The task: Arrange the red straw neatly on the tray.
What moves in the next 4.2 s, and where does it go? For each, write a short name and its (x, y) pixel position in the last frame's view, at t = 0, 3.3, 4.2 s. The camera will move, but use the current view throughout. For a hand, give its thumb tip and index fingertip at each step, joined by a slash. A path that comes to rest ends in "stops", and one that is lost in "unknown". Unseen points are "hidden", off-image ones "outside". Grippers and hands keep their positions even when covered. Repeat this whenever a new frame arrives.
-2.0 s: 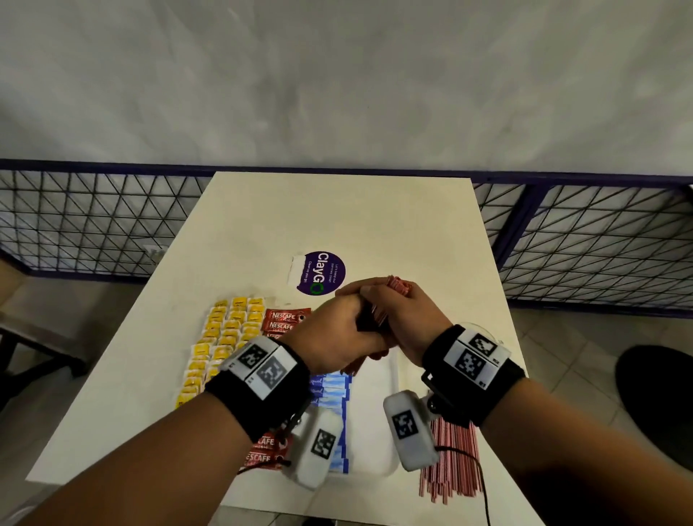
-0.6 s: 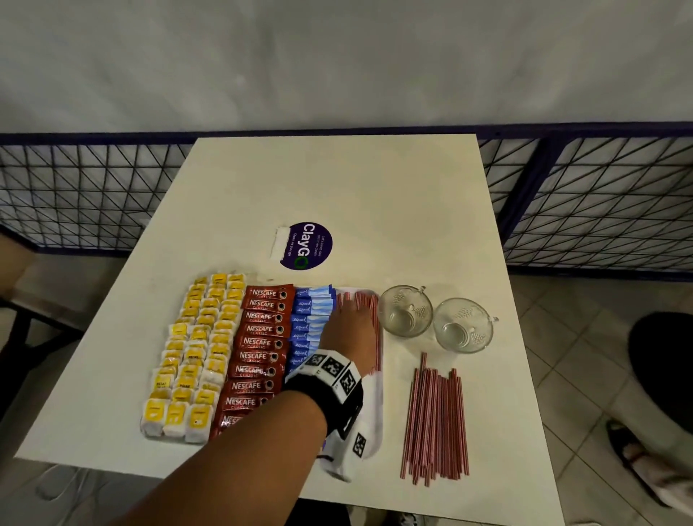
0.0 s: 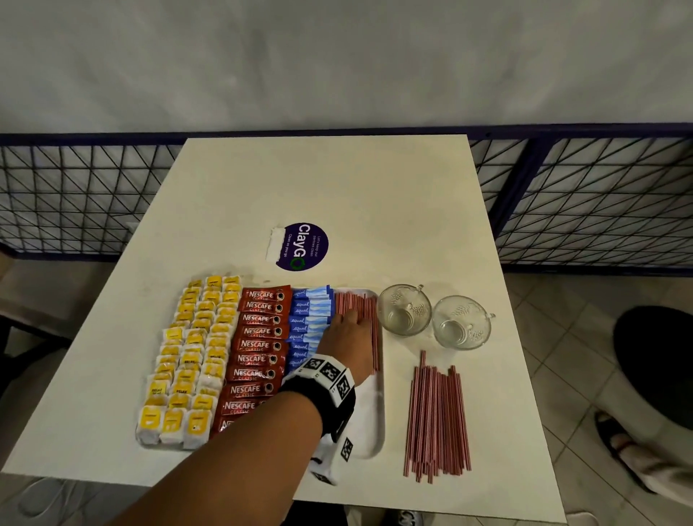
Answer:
bunch of red straws: (436, 420) hidden (428, 319)

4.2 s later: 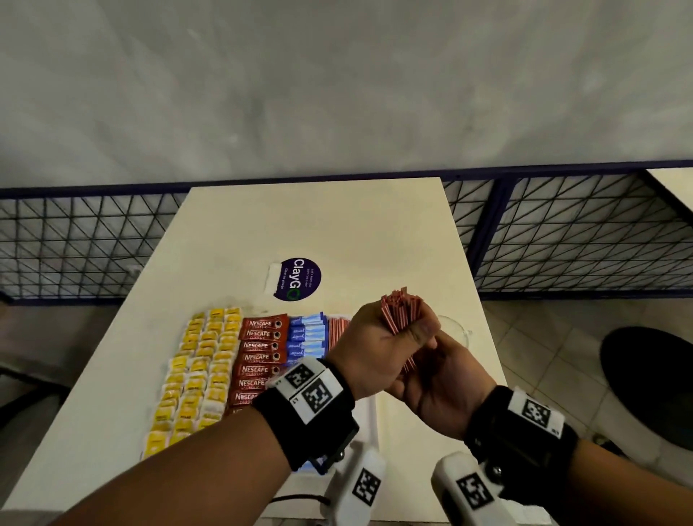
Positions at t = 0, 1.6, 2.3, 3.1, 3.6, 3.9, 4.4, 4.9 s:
bunch of red straws: (403, 325) hidden hidden hidden hidden hidden (355, 424) (355, 424)

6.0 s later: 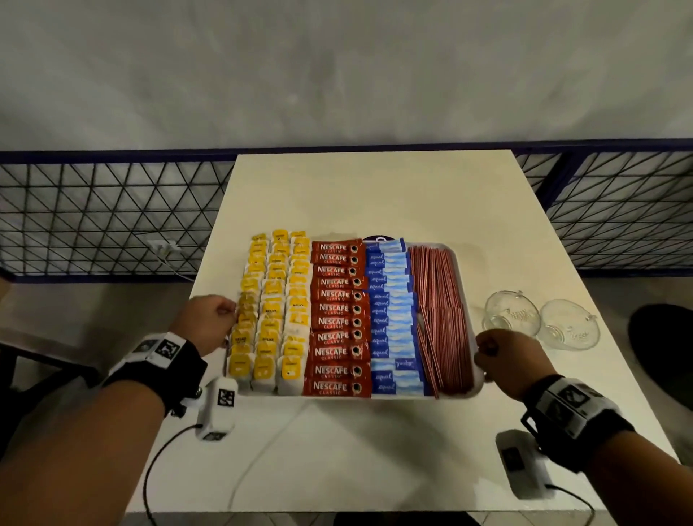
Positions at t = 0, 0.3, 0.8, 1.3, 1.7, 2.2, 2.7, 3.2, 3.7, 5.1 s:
bunch of red straws: (435, 279) (434, 226) (435, 208) (431, 219) (431, 221) (430, 222) (430, 222) (430, 222) (430, 222) hidden
bunch of red straws: (446, 348) (444, 288) (447, 255) (442, 263) stops
white tray of sachets: (352, 314) (352, 256) (370, 233) (370, 245) stops
clear glass cup: (511, 313) (511, 313) (511, 313) (511, 313) (511, 313) (511, 313) (511, 313) (518, 316) (502, 249) (474, 218)
clear glass cup: (567, 325) (567, 325) (567, 325) (567, 325) (567, 325) (567, 325) (567, 325) (562, 325) (560, 287) (481, 251)
left hand: (234, 314)/(238, 316) (238, 254)/(242, 257) (274, 234)/(276, 236) (286, 248)/(282, 249) (287, 246)/(282, 248) (271, 222)/(267, 234) (419, 234)/(415, 230) (535, 346)/(516, 286) (504, 266)/(510, 222) (462, 223)/(482, 192)
right hand: (480, 357)/(474, 351) (477, 293)/(471, 295) (471, 256)/(478, 261) (464, 261)/(470, 263) (462, 269)/(469, 266) (447, 236)/(465, 241) (529, 215)/(538, 205) (557, 357)/(573, 297) (554, 313)/(565, 263) (480, 275)/(492, 240)

